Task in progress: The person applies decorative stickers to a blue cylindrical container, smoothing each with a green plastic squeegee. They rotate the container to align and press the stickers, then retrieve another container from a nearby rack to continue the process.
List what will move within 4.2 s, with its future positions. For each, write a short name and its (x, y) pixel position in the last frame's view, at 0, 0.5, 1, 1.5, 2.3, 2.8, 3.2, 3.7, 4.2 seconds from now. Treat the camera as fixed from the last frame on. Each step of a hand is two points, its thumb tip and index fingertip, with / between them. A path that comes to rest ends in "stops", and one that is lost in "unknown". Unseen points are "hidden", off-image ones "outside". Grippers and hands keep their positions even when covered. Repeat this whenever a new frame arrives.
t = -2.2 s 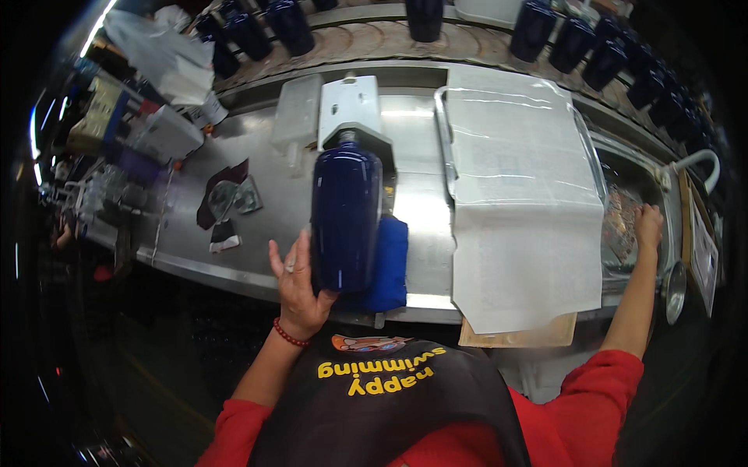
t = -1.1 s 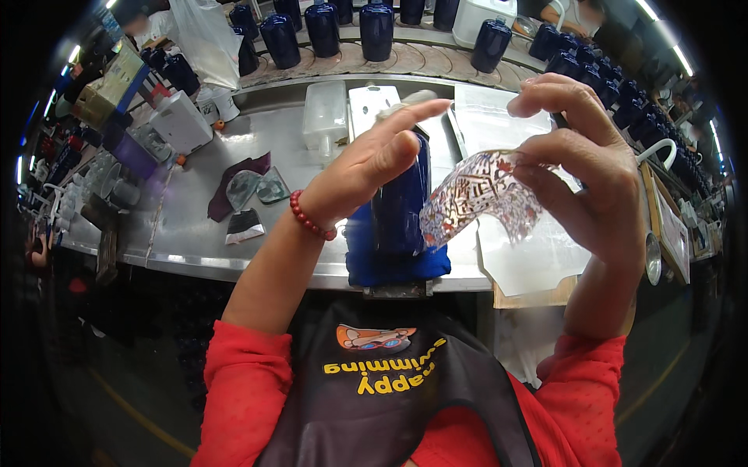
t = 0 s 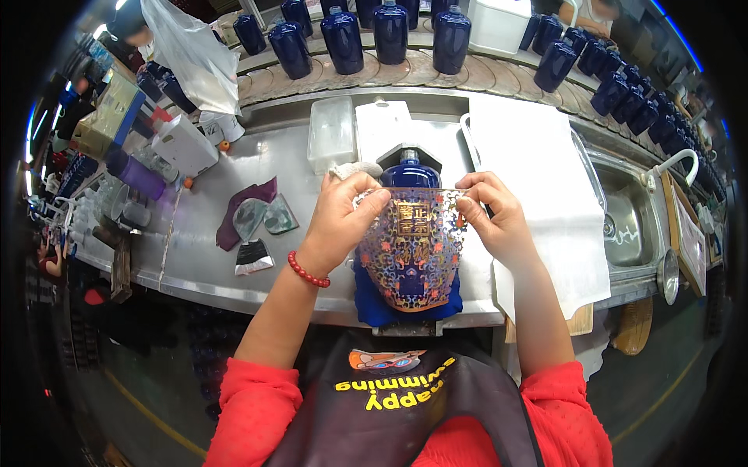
dark blue ceramic bottle: (410, 228) (410, 228) (410, 228) (393, 226) (400, 220) stops
floral decal with gold characters: (411, 243) (412, 235) (421, 235) (437, 228) (443, 225) stops
left hand: (385, 198)/(378, 204) (384, 186)/(380, 195) (388, 175)/(383, 179) (419, 265)/(397, 202) (434, 301)/(385, 215) (409, 275)/(406, 232) (446, 264)/(424, 191) (438, 251)/(412, 181) (439, 250)/(408, 178)
right hand: (457, 204)/(463, 213) (451, 194)/(458, 204) (465, 197)/(463, 211) (487, 198)/(484, 208) (498, 197)/(492, 200) (503, 209)/(513, 219) (510, 210)/(520, 220) (503, 205)/(516, 215) (505, 204)/(518, 214)

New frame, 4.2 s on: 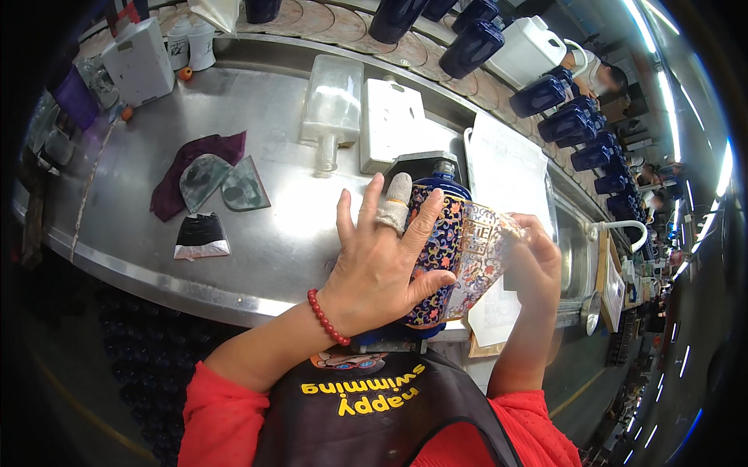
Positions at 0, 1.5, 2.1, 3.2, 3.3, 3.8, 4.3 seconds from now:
floral decal with gold characters: (456, 253) (454, 248) (452, 246) (438, 249) stops
green plastic squeegee: hidden hidden (504, 272) (493, 269) (487, 269) (480, 283) (483, 287)
left hand: (450, 279)/(437, 195) (455, 298)/(444, 211) (450, 298)/(441, 210) (412, 274)/(394, 202) (407, 273)/(389, 205) (432, 318)/(404, 228) (425, 319)/(420, 236)
right hand: (511, 244)/(516, 255) (506, 240)/(510, 250) (498, 240)/(502, 248) (501, 235)/(484, 226) (498, 237)/(475, 221) (482, 255)/(471, 240) (483, 252)/(471, 237)

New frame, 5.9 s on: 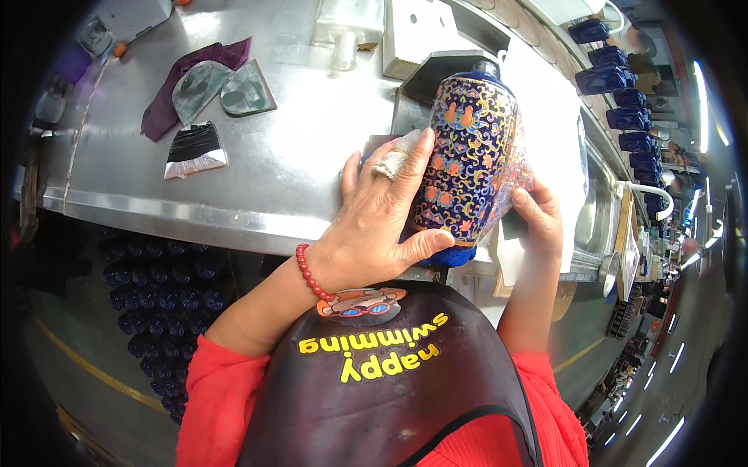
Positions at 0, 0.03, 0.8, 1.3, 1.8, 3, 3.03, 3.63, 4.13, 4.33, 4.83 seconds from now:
floral decal with gold characters: (471, 160) (471, 161) (469, 160) (456, 157) (460, 162) (463, 163) (462, 163) (463, 163) (454, 159) (462, 162) (447, 155)
left hand: (450, 248)/(421, 133) (450, 248)/(421, 133) (440, 234)/(430, 142) (451, 235)/(446, 137) (458, 211)/(435, 99) (464, 206)/(459, 85) (462, 208)/(460, 86) (464, 216)/(461, 89) (421, 245)/(417, 137) (431, 226)/(431, 126) unknown
right hand: (516, 194)/(507, 172) (516, 194)/(507, 172) (511, 191)/(504, 166) (498, 177)/(500, 166) (473, 180)/(499, 125) (460, 228)/(498, 136) (456, 231)/(495, 136) (452, 241)/(491, 137) (478, 250)/(505, 177) (453, 262)/(479, 223) (436, 274)/(466, 232)

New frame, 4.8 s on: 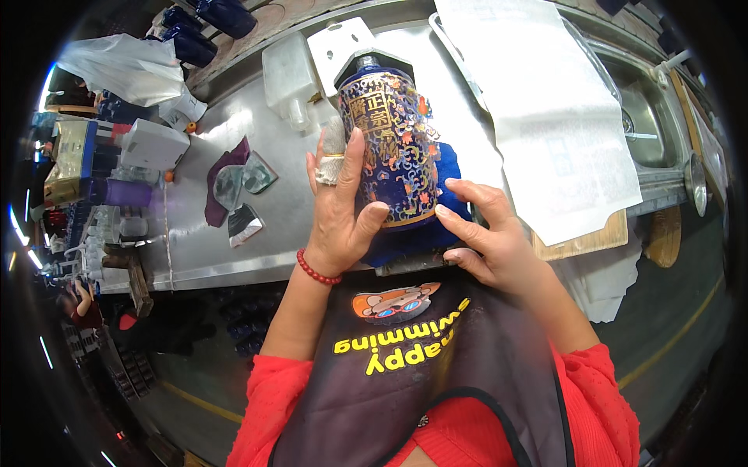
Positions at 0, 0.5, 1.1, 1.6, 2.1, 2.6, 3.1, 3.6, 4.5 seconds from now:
right hand: (449, 257)/(436, 207) (444, 226)/(440, 171) (415, 142)/(417, 89) (414, 140)/(413, 89) (429, 217)/(430, 146) (435, 258)/(430, 190) (440, 270)/(423, 216) (444, 235)/(443, 171) (436, 223)/(427, 177)

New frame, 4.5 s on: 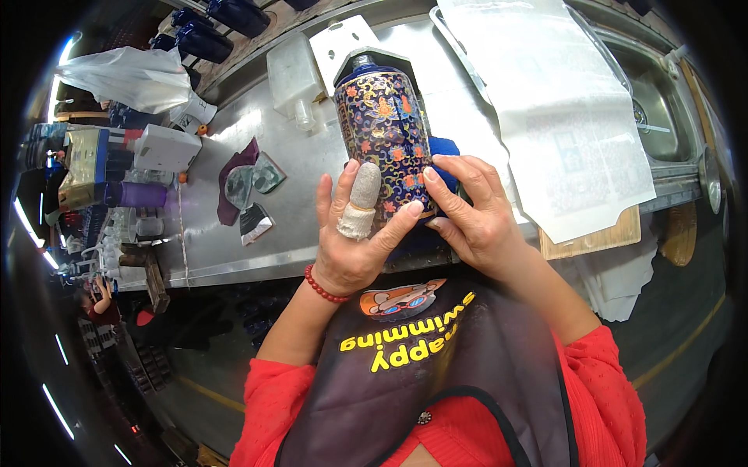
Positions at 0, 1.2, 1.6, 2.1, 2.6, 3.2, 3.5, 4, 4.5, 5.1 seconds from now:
left hand: (388, 219)/(415, 203) (401, 158)/(374, 88) (405, 199)/(386, 125) (412, 212)/(393, 141) (414, 211)/(391, 141) (411, 206)/(393, 137) (406, 199)/(388, 131) (394, 175)/(388, 117) (398, 159)/(375, 98) (397, 140)/(370, 85)
right hand: (440, 221)/(427, 174) (409, 171)/(408, 106) (420, 190)/(417, 118) (420, 193)/(419, 121) (423, 196)/(420, 124) (421, 197)/(418, 124) (417, 196)/(414, 124) (422, 193)/(415, 130) (420, 201)/(414, 132) (421, 195)/(415, 125)

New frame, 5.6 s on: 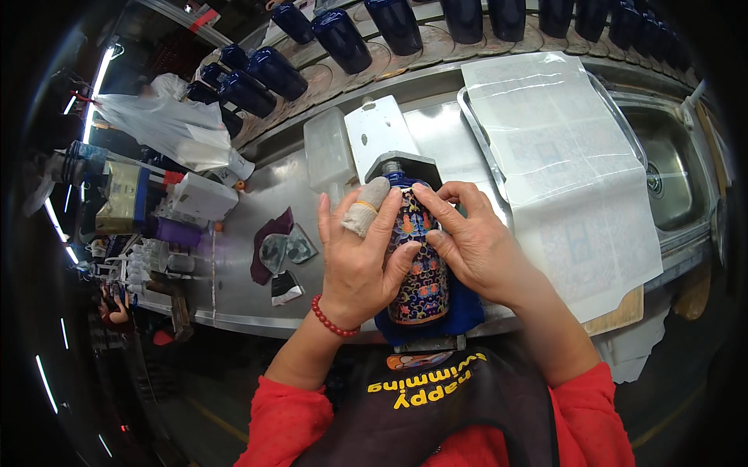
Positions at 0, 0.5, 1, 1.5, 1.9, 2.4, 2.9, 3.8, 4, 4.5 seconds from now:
green plastic squeegee: hidden hidden hidden hidden hidden hidden (465, 293) (435, 279) (428, 275) (416, 314)
right hand: (432, 237)/(420, 191) (432, 240)/(421, 190) (436, 239)/(432, 184) (455, 274)/(458, 213) (447, 309)/(446, 239) (459, 307)/(447, 260) (465, 317)/(435, 305) (479, 303)/(450, 285) (453, 285)/(449, 271) (423, 330)/(402, 317)

